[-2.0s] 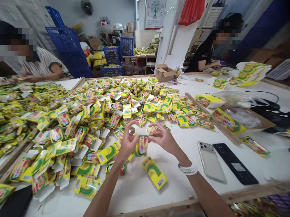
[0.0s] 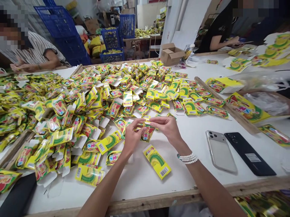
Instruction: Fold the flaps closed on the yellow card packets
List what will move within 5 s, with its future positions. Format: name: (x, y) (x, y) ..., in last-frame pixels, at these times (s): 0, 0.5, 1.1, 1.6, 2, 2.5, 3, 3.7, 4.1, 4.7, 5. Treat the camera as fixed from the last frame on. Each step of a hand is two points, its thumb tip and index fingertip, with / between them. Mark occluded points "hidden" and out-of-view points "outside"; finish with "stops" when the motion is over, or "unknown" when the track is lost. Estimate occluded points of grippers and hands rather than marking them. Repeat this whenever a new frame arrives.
yellow card packet: (146, 131) (146, 132) (144, 133) (146, 133) (146, 134) (147, 134) (277, 147) hidden hidden hidden hidden
yellow card packet: (157, 162) (157, 162) (157, 162) (157, 162) (157, 162) (157, 162) (157, 162) (154, 131) (156, 129) (152, 130) (152, 132)
left hand: (146, 127)/(146, 121) (146, 124)/(145, 122) (141, 123)/(140, 123) (144, 123)/(144, 123) (145, 123)/(143, 124) (147, 124)/(147, 124) (145, 122)/(147, 120) (152, 138)/(151, 120) (151, 127)/(140, 117) (151, 127)/(144, 123) (151, 126)/(149, 121)
right hand: (149, 123)/(149, 119) (148, 123)/(148, 121) (148, 123)/(147, 120) (150, 124)/(149, 121) (149, 125)/(148, 122) (149, 127)/(148, 122) (286, 140)/(260, 111) (154, 129)/(149, 119) (151, 133)/(148, 125) (152, 125)/(154, 117) (151, 127)/(157, 122)

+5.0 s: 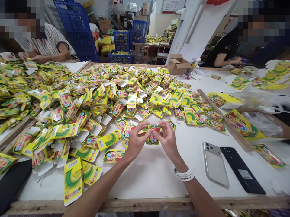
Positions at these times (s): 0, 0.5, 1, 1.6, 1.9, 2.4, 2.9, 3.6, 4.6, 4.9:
yellow card packet: (153, 135) (151, 134) (151, 135) (147, 135) (146, 137) (151, 140) (230, 147) hidden hidden hidden
yellow card packet: (129, 130) (129, 130) (129, 130) (129, 130) (129, 130) (129, 130) (132, 127) (141, 132) (152, 136) (153, 138)
left hand: (152, 130)/(151, 125) (152, 131)/(152, 125) (151, 130)/(153, 125) (148, 129)/(150, 125) (148, 127)/(149, 128) (153, 130)/(151, 131) (139, 122)/(140, 120) (148, 128)/(142, 121) (154, 133)/(152, 125) (154, 134)/(153, 124)
right hand: (153, 130)/(159, 126) (159, 125)/(157, 126) (155, 129)/(156, 126) (152, 132)/(152, 128) (150, 134)/(151, 129) (155, 133)/(155, 129) (226, 131)/(211, 119) (146, 136)/(149, 123) (161, 125)/(159, 126) (157, 128)/(158, 126)

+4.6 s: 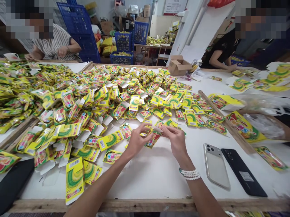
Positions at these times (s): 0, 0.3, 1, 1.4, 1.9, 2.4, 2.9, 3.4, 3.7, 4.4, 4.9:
yellow card packet: (136, 149) (136, 149) (136, 149) (136, 149) (136, 149) (139, 144) (146, 134) (151, 134) (151, 136) stops
left hand: (155, 134)/(153, 126) (154, 134)/(154, 125) (150, 128)/(149, 127) (155, 132)/(154, 130) (154, 131)/(154, 131) (145, 149)/(146, 137) (146, 127)/(143, 121) (151, 129)/(147, 124) (153, 132)/(149, 127) (153, 132)/(153, 127) (153, 134)/(150, 124)
right hand: (161, 126)/(160, 127) (158, 128)/(158, 127) (153, 133)/(152, 129) (157, 133)/(158, 129) (154, 135)/(153, 129) (207, 132)/(215, 122) (153, 132)/(156, 124) (157, 130)/(158, 126) (157, 132)/(153, 127) (157, 132)/(156, 121) (159, 129)/(157, 128)

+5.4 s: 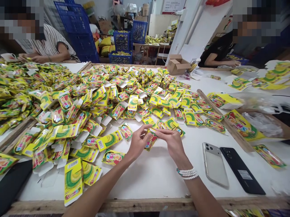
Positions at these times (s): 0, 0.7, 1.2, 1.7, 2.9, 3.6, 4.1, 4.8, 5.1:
yellow card packet: (149, 122) (149, 122) (149, 122) (149, 122) (149, 122) (151, 125) (151, 131) (153, 136) (154, 138)
left hand: (153, 133)/(153, 127) (147, 129)/(147, 128) (147, 132)/(147, 132) (149, 132)/(149, 133) (150, 135)/(152, 134) (143, 131)/(150, 126) (152, 131)/(148, 122) (154, 133)/(152, 127) (156, 137)/(151, 124)
right hand: (155, 132)/(156, 129) (152, 133)/(151, 129) (153, 133)/(151, 130) (154, 133)/(152, 129) (151, 134)/(151, 129) (157, 131)/(150, 126) (158, 128)/(164, 118) (156, 130)/(154, 125) (161, 125)/(160, 117)

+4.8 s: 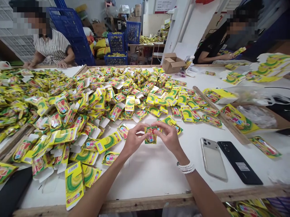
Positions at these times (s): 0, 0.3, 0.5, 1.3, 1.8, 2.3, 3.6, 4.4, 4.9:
yellow card packet: (151, 135) (152, 137) (152, 137) (151, 138) (150, 140) (149, 141) (150, 141) (166, 131) hidden
left hand: (152, 133)/(149, 126) (154, 136)/(149, 124) (154, 137)/(150, 125) (153, 136)/(151, 127) (154, 137)/(153, 130) (153, 139)/(154, 129) (154, 135)/(155, 130) (141, 125)/(142, 119) (122, 134)/(132, 133)
right hand: (154, 130)/(152, 125) (158, 125)/(156, 116) (159, 123)/(156, 124) (155, 131)/(154, 131) (151, 132)/(154, 133) (153, 131)/(152, 130) (154, 131)/(153, 127) (177, 126)/(174, 118) (166, 137)/(157, 125)

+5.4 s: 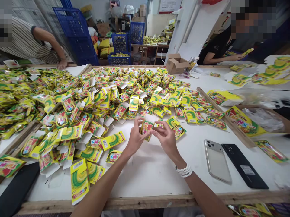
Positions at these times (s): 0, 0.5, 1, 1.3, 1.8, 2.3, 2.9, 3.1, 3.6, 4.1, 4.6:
yellow card packet: (147, 129) (152, 134) (154, 135) (154, 135) (154, 136) (152, 137) (150, 139) (150, 140) hidden hidden hidden
yellow card packet: (113, 141) (113, 141) (113, 141) (113, 141) (113, 141) (113, 141) (113, 141) (113, 141) (117, 138) (152, 134) (156, 135)
left hand: (153, 130)/(145, 121) (152, 128)/(150, 123) (153, 129)/(152, 125) (153, 130)/(152, 125) (154, 131)/(153, 125) (150, 131)/(150, 131) (148, 136)/(148, 139) (150, 137)/(150, 139) (119, 143)/(126, 131) (150, 128)/(147, 121) (153, 130)/(149, 126)
right hand: (151, 131)/(155, 125) (157, 128)/(156, 126) (158, 128)/(157, 126) (160, 126)/(160, 118) (159, 128)/(158, 125) (156, 133)/(155, 130) (154, 137)/(151, 133) (154, 136)/(151, 135) (239, 153)/(229, 121) (153, 129)/(157, 119) (155, 129)/(156, 122)

